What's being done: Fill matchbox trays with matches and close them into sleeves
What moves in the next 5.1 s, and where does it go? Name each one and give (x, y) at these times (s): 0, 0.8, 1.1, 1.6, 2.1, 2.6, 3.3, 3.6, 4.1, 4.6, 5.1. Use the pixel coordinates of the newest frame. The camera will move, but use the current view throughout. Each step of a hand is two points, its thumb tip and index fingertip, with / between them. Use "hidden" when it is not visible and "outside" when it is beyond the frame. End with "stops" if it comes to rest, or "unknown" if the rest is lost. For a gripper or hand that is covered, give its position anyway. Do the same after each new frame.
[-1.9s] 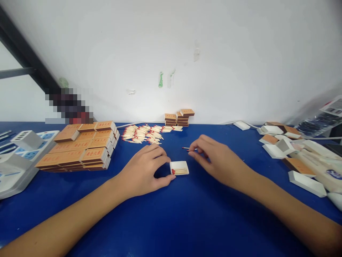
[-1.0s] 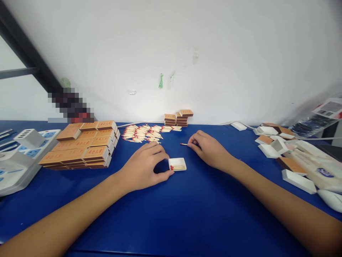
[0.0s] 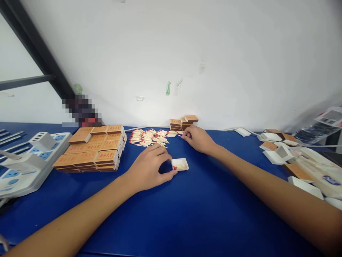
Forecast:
red-tipped match: hidden (180, 135) (181, 136) (180, 143) hidden hidden hidden hidden hidden hidden hidden
small bunch of matches: (182, 133) (182, 133) (182, 133) (182, 133) (182, 133) (182, 133) (182, 137) (186, 148) (189, 150) stops
right hand: (183, 136)/(184, 138) (183, 134)/(183, 136) (183, 136)/(183, 135) (185, 142)/(185, 145) (182, 148)/(182, 149) (182, 136)/(182, 134) (182, 137)/(182, 137) (185, 147)/(188, 149) (196, 153)/(198, 156) (194, 152)/(193, 153) (193, 154)/(194, 156)

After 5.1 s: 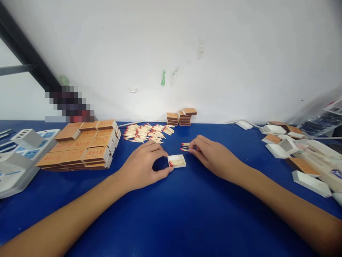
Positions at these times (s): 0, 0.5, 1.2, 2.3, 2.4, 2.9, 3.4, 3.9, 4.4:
red-tipped match: (185, 150) (180, 163) hidden hidden hidden hidden hidden hidden hidden
red-tipped match: hidden hidden (187, 148) (187, 151) (187, 150) (178, 162) hidden hidden hidden
right hand: (190, 150)/(191, 152) (186, 156)/(185, 157) (192, 147)/(193, 149) (194, 149)/(193, 151) (194, 149)/(194, 151) (184, 160)/(183, 161) (192, 147)/(191, 148) stops

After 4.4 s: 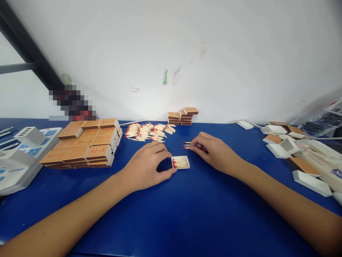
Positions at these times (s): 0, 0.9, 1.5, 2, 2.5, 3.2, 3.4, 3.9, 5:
red-tipped match: hidden (187, 146) (187, 146) (187, 146) (187, 151) (180, 160) hidden hidden hidden
right hand: (192, 147)/(192, 149) (193, 150)/(195, 152) (194, 152)/(196, 156) (189, 154)/(188, 154) (192, 149)/(190, 150) (186, 156)/(186, 158) (193, 145)/(190, 145) (193, 145)/(194, 148) (189, 148)/(188, 147)

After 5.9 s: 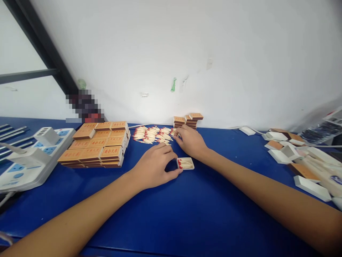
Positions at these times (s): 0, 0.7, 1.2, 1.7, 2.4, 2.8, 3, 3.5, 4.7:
white matchbox tray: (185, 163) (181, 158) (181, 159) (189, 173) (185, 164) (185, 164) (185, 163) (184, 162) (187, 170)
red-tipped match: (175, 137) (182, 139) (181, 156) hidden hidden hidden hidden hidden hidden
pinch of matches: hidden hidden hidden (165, 146) (192, 155) (191, 154) (190, 155) (185, 158) hidden
left hand: (181, 169)/(178, 162) (177, 163)/(173, 157) (178, 164)/(174, 158) (185, 180)/(181, 172) (180, 170)/(178, 164) (180, 170)/(177, 163) (179, 169)/(176, 163) (178, 168)/(175, 161) (181, 176)/(177, 169)
right hand: (176, 136)/(176, 137) (186, 139)/(187, 142) (185, 154)/(187, 156) (170, 145)/(171, 146) (202, 152)/(202, 155) (196, 152)/(197, 154) (194, 154)/(195, 156) (190, 158)/(192, 160) (163, 143)/(165, 144)

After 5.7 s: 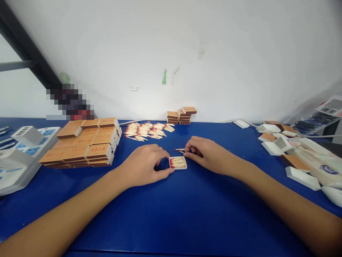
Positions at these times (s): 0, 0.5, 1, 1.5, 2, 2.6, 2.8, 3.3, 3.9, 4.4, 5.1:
white matchbox tray: (178, 163) (178, 163) (178, 161) (181, 169) (178, 165) (178, 165) (178, 165) (178, 163) (178, 158) (179, 162) (180, 166)
pinch of matches: (181, 151) (183, 151) (178, 159) hidden hidden hidden hidden hidden hidden hidden hidden
red-tipped match: (180, 149) (179, 149) (179, 149) (156, 143) (153, 140) hidden hidden hidden hidden hidden hidden
pinch of matches: hidden hidden hidden hidden hidden (163, 142) (176, 145) (183, 148) (181, 153) (179, 159) hidden
red-tipped match: hidden hidden hidden hidden hidden hidden hidden (185, 147) (184, 146) (184, 146) (154, 141)
right hand: (185, 152)/(188, 154) (188, 149)/(190, 153) (183, 153)/(184, 155) (161, 142)/(164, 144) (160, 139)/(159, 141) (168, 141)/(170, 143) (182, 145)/(183, 147) (188, 150)/(189, 151) (189, 152)/(190, 154) (185, 154)/(186, 157) (160, 140)/(163, 141)

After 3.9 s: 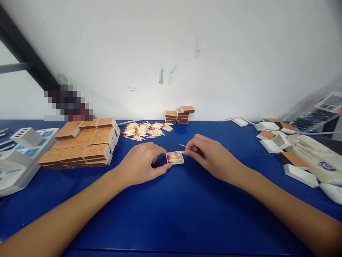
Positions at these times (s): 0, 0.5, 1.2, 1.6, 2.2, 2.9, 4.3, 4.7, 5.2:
white matchbox tray: (175, 158) (177, 162) (177, 166) (177, 166) (176, 166) (176, 165) (170, 154) stops
red-tipped match: (183, 146) (183, 146) (153, 141) (149, 139) (152, 140) (152, 140) hidden hidden hidden
pinch of matches: hidden hidden hidden hidden hidden (153, 131) (168, 151) stops
left hand: (169, 164)/(168, 155) (170, 167)/(169, 158) (171, 172)/(170, 164) (170, 172)/(168, 164) (170, 171)/(168, 164) (171, 172)/(168, 166) (165, 160)/(160, 156) (165, 161)/(162, 155) (166, 162)/(163, 155)
right hand: (187, 151)/(188, 154) (183, 154)/(184, 156) (158, 139)/(161, 141) (155, 136)/(155, 139) (156, 136)/(158, 138) (158, 132)/(153, 134) (176, 152)/(178, 154) (178, 152)/(179, 155) (175, 151)/(176, 154)

